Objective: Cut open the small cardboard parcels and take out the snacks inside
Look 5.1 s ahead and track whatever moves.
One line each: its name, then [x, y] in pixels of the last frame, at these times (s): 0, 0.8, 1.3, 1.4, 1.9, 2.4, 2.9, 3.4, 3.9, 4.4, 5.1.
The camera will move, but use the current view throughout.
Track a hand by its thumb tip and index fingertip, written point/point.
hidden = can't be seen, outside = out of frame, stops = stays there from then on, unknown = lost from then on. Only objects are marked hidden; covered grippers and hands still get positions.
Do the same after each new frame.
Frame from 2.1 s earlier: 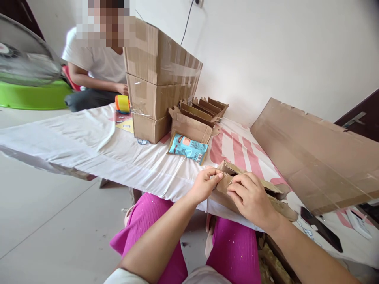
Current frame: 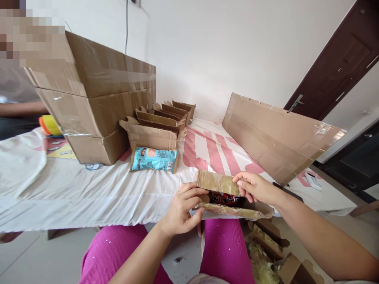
small taped cardboard parcel: [230, 197] [228, 196] [232, 199] [232, 200] [233, 202] [233, 201] [228, 197] [226, 197] [225, 195] [225, 194] [227, 189]
left hand: [202, 207]/[205, 207] [203, 208]/[211, 186] [206, 209]/[215, 188] [206, 209]/[215, 188] [206, 208]/[215, 190] [207, 210]/[215, 191] [201, 206]/[206, 184] [202, 205]/[207, 185] [203, 206]/[208, 186] [202, 205]/[207, 184] [209, 215]/[207, 209]
right hand: [237, 183]/[235, 184] [239, 186]/[240, 191] [250, 192]/[242, 188] [248, 193]/[237, 184] [253, 194]/[253, 202] [264, 201]/[268, 201] [278, 178]/[287, 183] [241, 191]/[235, 181] [231, 193]/[233, 194] [235, 192]/[239, 192] [246, 167]/[251, 166]

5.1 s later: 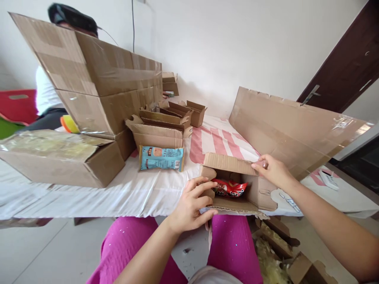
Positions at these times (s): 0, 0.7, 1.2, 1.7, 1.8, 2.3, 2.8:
small taped cardboard parcel: [233, 186] [230, 188] [184, 174] [147, 172] stops
red snack packet: [230, 189] [222, 179] [226, 182] [230, 185] [231, 184] [230, 166] [228, 156]
left hand: [215, 211]/[214, 206] [204, 196]/[211, 186] [147, 192]/[158, 181] unknown
right hand: [254, 164]/[259, 164] [234, 183]/[232, 181] unknown

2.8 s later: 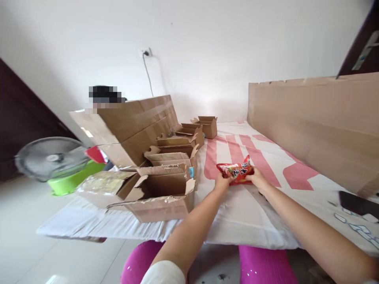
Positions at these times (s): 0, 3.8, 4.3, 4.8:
red snack packet: [236, 171] [185, 170] [180, 171] [177, 171]
left hand: [236, 177]/[230, 171] [181, 173]/[178, 171] [175, 173]/[171, 170] [171, 172]/[168, 169]
right hand: [244, 177]/[243, 168] [205, 161]/[205, 158] unknown

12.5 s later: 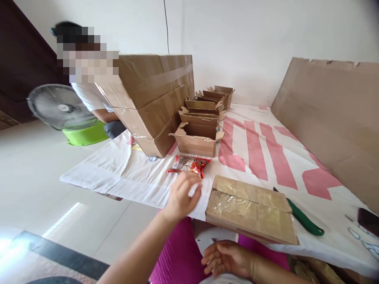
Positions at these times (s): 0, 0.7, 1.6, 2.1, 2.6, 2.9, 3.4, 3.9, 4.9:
red snack packet: [189, 166] [191, 161] [192, 152] [188, 152] stops
green utility knife: [301, 215] [301, 215] [301, 215] [301, 215] [301, 215] [301, 215] [301, 215] [301, 215] [263, 197]
left hand: [200, 188]/[203, 183] [180, 156]/[185, 151] [212, 165]/[219, 158] [213, 169]/[216, 163] [203, 179]/[205, 181] [210, 197]/[210, 191] [210, 198]/[219, 194] [208, 199]/[218, 195] [208, 200]/[214, 194]
right hand: [221, 244]/[211, 252] [213, 257]/[216, 256] [213, 260]/[217, 256] [214, 263]/[218, 257] [215, 265]/[216, 258] [215, 265]/[217, 259] [223, 266]/[219, 254] [303, 277]/[292, 277] [276, 204]/[261, 186]

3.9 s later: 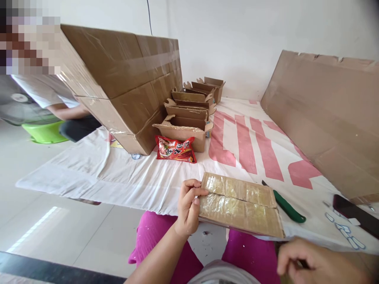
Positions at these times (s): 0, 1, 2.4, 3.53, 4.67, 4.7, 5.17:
green utility knife: [286, 204] [253, 195] [291, 197] hidden [292, 207] stops
small blue-edged white sticker: hidden [194, 197] [199, 194] [204, 241] outside [265, 283] hidden
left hand: [197, 199]/[207, 194] [196, 200]/[203, 193] [196, 199]/[206, 188] [225, 257]/[220, 243] [241, 283]/outside outside [243, 269]/[252, 277]
right hand: [289, 267]/[278, 267] [265, 200]/[251, 183] [306, 204]/[295, 187] [269, 230]/[268, 221] outside/[256, 277] outside/[255, 278] [295, 239]/[293, 249]

